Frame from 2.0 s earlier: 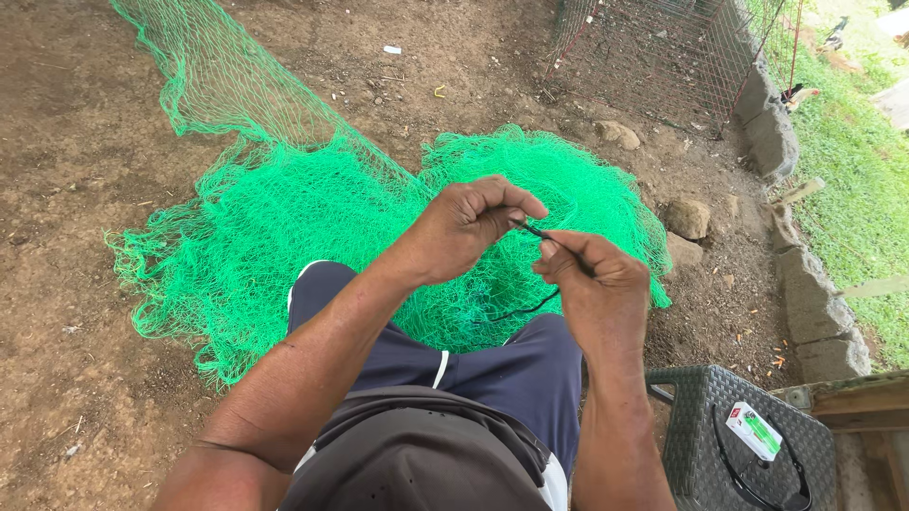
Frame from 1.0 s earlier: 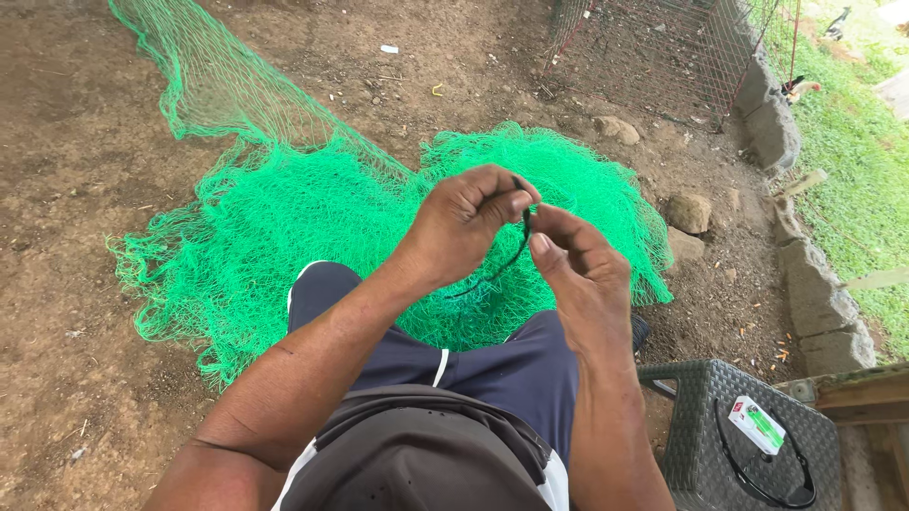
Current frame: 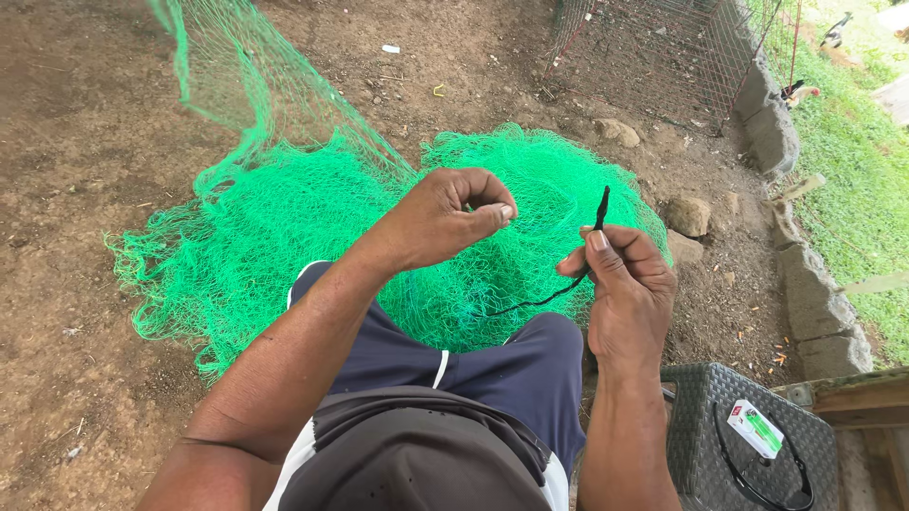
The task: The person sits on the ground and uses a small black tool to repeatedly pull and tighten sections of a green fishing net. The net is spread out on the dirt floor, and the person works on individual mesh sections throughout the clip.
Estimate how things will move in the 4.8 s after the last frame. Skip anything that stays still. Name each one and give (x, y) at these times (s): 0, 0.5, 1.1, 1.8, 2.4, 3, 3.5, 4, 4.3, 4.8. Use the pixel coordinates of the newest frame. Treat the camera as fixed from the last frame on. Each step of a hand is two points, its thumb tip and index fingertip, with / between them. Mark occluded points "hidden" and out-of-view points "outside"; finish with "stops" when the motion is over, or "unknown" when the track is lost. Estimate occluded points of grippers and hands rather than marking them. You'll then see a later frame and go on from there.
black cord with stiff needle-like tip: (599, 217) (553, 239) (541, 232) (514, 199) (531, 211) (599, 216) (604, 217) (551, 243) (541, 239) (528, 223)
left hand: (506, 215)/(508, 217) (521, 216)/(521, 211) (519, 210)/(533, 204) (500, 160)/(510, 168) (531, 192)/(535, 191) (509, 215)/(508, 213) (519, 219)/(520, 219) (521, 220)/(531, 217) (530, 225)/(540, 210) (520, 200)/(525, 209)
right hand: (597, 238)/(592, 231) (566, 249)/(565, 237) (554, 244)/(550, 236) (558, 238)/(560, 223) (534, 227)/(532, 215) (597, 234)/(591, 228) (603, 237)/(598, 229) (562, 253)/(558, 246) (552, 252)/(547, 244) (551, 245)/(543, 239)

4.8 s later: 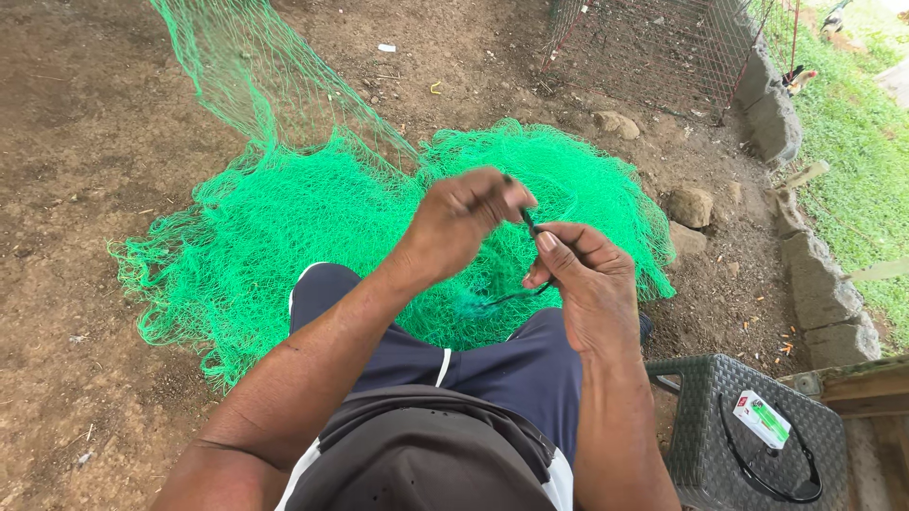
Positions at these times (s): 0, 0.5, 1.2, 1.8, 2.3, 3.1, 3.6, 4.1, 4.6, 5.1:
black cord with stiff needle-like tip: (527, 219) (521, 209) (585, 225) (568, 222) (544, 233) (527, 210) (525, 216) (592, 220) (611, 208) (609, 222)
green fishing net: (357, 223) (361, 225) (346, 213) (357, 217) (355, 219) (359, 222) (360, 223) (332, 204) (339, 208) (350, 213)
left hand: (518, 195)/(524, 204) (525, 188)/(527, 195) (508, 210)/(505, 208) (523, 223)/(514, 214) (526, 211)/(518, 206) (519, 178)/(527, 180) (527, 181)/(534, 188) (500, 191)/(505, 187) (509, 206)/(504, 202) (531, 234)/(531, 223)
right hand: (550, 240)/(543, 234) (540, 242)/(540, 217) (584, 244)/(578, 236) (574, 233)/(572, 228) (556, 243)/(550, 232) (563, 237)/(548, 234) (537, 234)/(535, 212) (581, 237)/(575, 227) (602, 226)/(592, 215) (610, 238)/(607, 222)

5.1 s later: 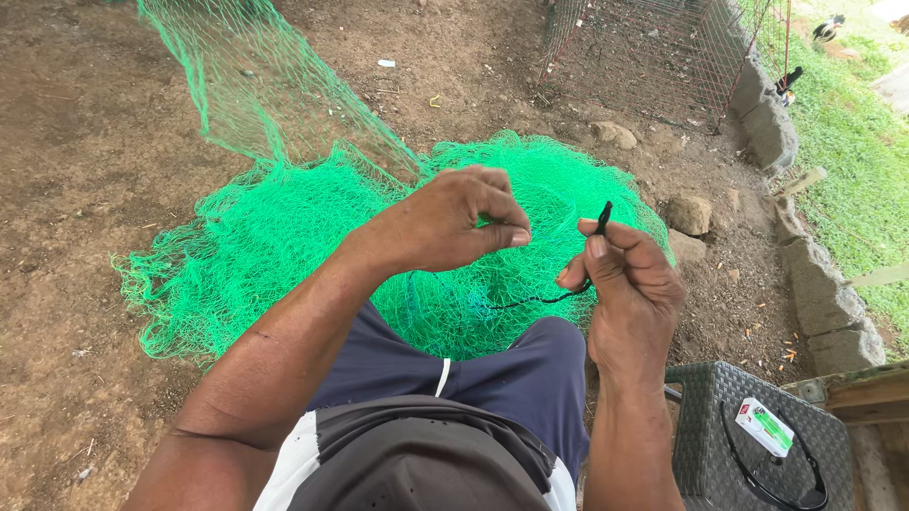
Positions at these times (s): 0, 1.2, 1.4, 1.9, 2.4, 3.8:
black cord with stiff needle-like tip: (601, 227) (545, 232) (547, 233) (534, 224) (588, 218) (522, 195)
left hand: (524, 241)/(524, 230) (536, 218)/(542, 212) (538, 235)/(549, 223) (542, 196)/(540, 202) (508, 210)/(510, 204) (515, 159)/(523, 163)
right hand: (602, 243)/(599, 228) (554, 239)/(545, 231) (552, 240)/(539, 236) (546, 247)/(548, 222) (586, 236)/(582, 225) (564, 239)/(546, 229)

